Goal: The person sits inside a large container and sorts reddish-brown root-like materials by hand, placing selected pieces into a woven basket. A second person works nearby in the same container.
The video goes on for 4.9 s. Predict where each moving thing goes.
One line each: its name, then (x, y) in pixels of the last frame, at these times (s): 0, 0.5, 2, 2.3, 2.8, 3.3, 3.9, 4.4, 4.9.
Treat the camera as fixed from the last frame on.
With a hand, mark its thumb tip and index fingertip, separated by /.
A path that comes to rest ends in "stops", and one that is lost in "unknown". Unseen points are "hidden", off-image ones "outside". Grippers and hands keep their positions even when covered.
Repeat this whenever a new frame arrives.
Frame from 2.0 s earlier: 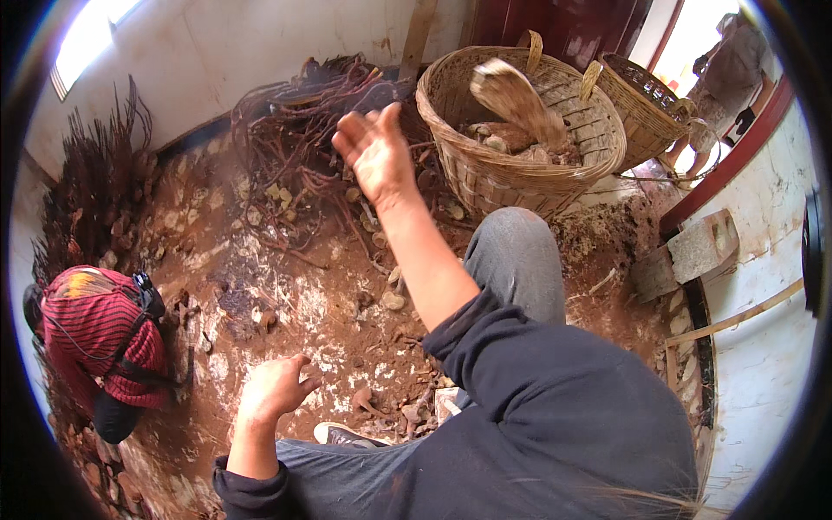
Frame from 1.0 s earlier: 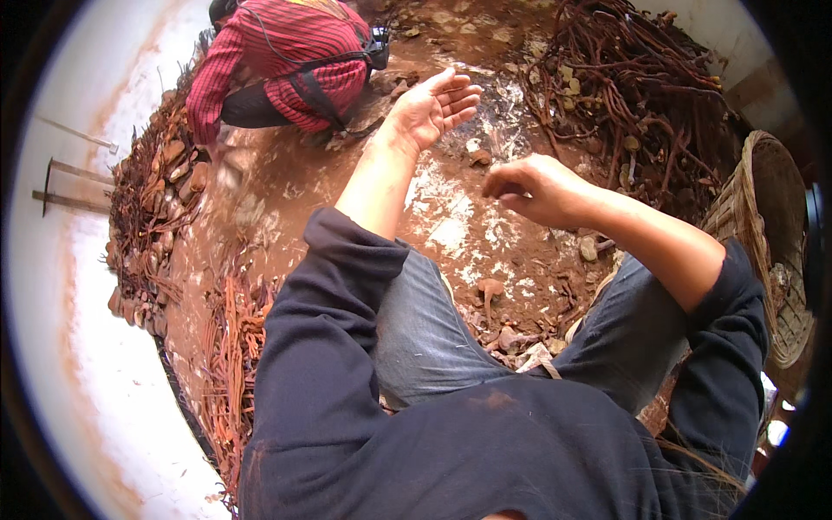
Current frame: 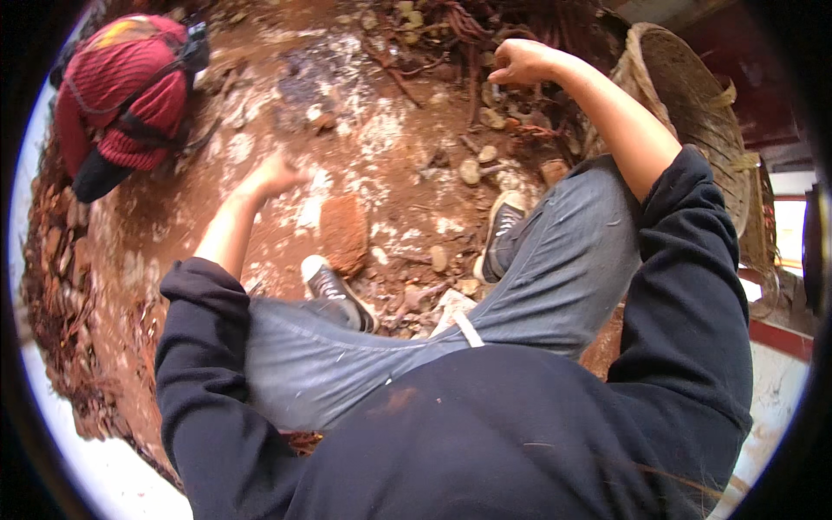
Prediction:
reddish-brown oblong root chunk: (343, 234) (336, 238) (689, 127) stops
tapered rough brown root chunk: (555, 173) (553, 208) (669, 89) stops
left hand: (312, 177)/(295, 174) (333, 236)/(320, 232) (333, 70)/(318, 62) (279, 177)/(265, 153) (312, 181)/(300, 152) (399, 134)/(395, 132) (415, 143)/(412, 138) (395, 182)/(382, 161) (397, 186)/(384, 168)
right hand: (492, 81)/(504, 73) (558, 221)/(577, 205) (518, 32)/outside (417, 102)/(418, 86) (368, 114)/(340, 98) (371, 116)/(313, 59) (423, 82)/(381, 49) (433, 124)/(406, 95) (442, 128)/(415, 99)

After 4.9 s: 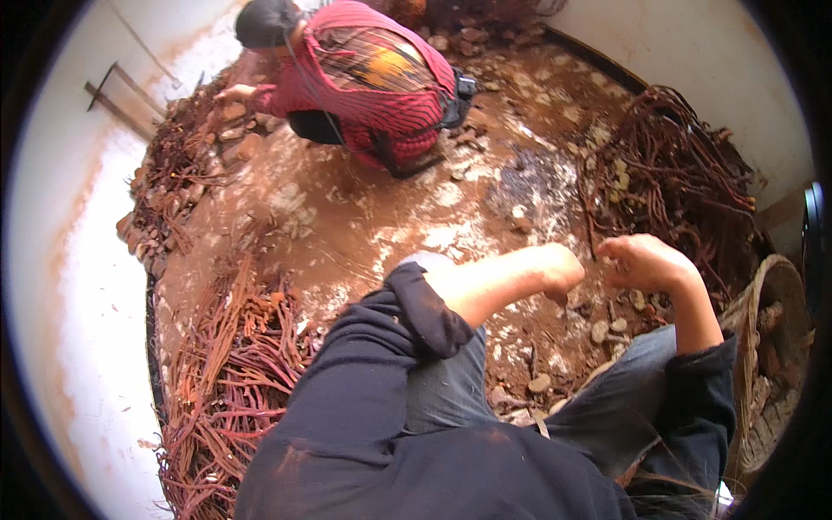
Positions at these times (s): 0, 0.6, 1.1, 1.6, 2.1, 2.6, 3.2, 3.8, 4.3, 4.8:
left hand: (555, 306)/(553, 288) (563, 303)/(567, 283) (567, 300)/(570, 279) (567, 300)/(566, 283) (555, 302)/(551, 287) (549, 306)/(552, 286) (557, 305)/(557, 288) stops
right hand: (610, 284)/(604, 253) (619, 284)/(609, 250) (618, 284)/(606, 249) (616, 288)/(605, 253) (608, 290)/(595, 256) (599, 291)/(592, 260) (607, 288)/(597, 260) (607, 289)/(599, 270) (609, 285)/(606, 280) (600, 291)/(600, 277)

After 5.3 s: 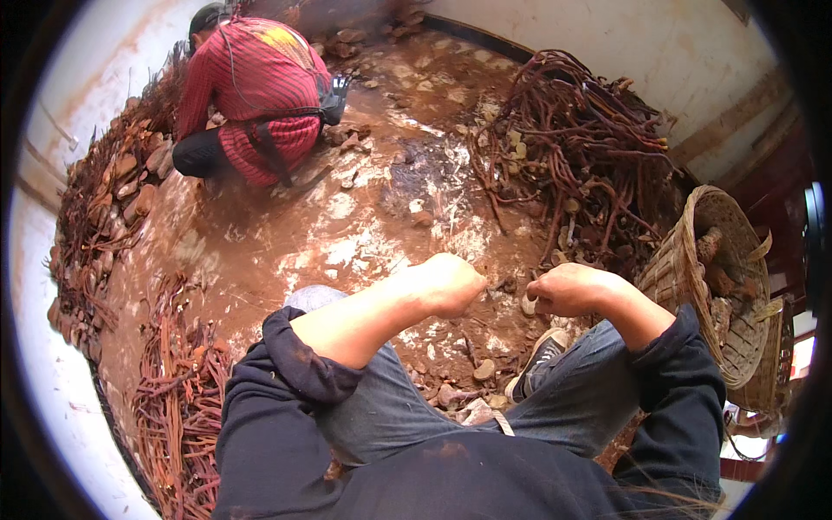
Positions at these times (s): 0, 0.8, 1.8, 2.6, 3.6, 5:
pale tan root chunk with a stub: hidden hidden hidden hidden (456, 248) (566, 186)
left hand: (460, 314)/(462, 291) (331, 189)/(318, 146) (341, 411)/(355, 419) (346, 422)/(359, 429) (255, 325)/(256, 321) (284, 188)/(244, 167)
right hand: (540, 308)/(539, 298) (507, 261)/(485, 244) (525, 304)/(506, 280) (527, 301)/(515, 275) (532, 295)/(519, 272) (556, 222)/(576, 197)

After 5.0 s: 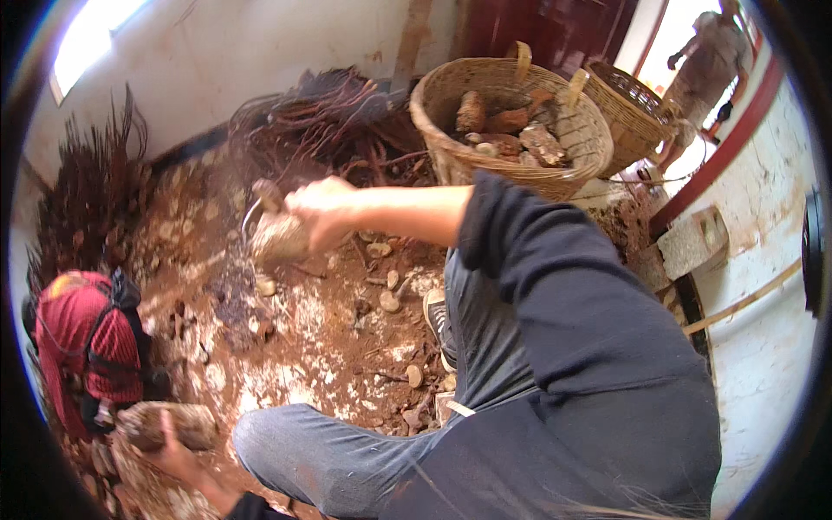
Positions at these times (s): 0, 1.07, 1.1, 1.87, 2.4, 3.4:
rounded muddy brown root chunk: hidden hidden hidden (390, 507) (209, 464) hidden
left hand: (161, 413)/(132, 423) (270, 500)/(253, 506) (295, 506)/(278, 513) (406, 501)/outside (219, 482)/(214, 474) (276, 260)/(276, 259)
right hand: (314, 252)/(314, 216) (340, 213)/(311, 201) (337, 240)/(304, 232) (345, 281)/(317, 282) (352, 330)/(326, 333) (380, 330)/(355, 326)

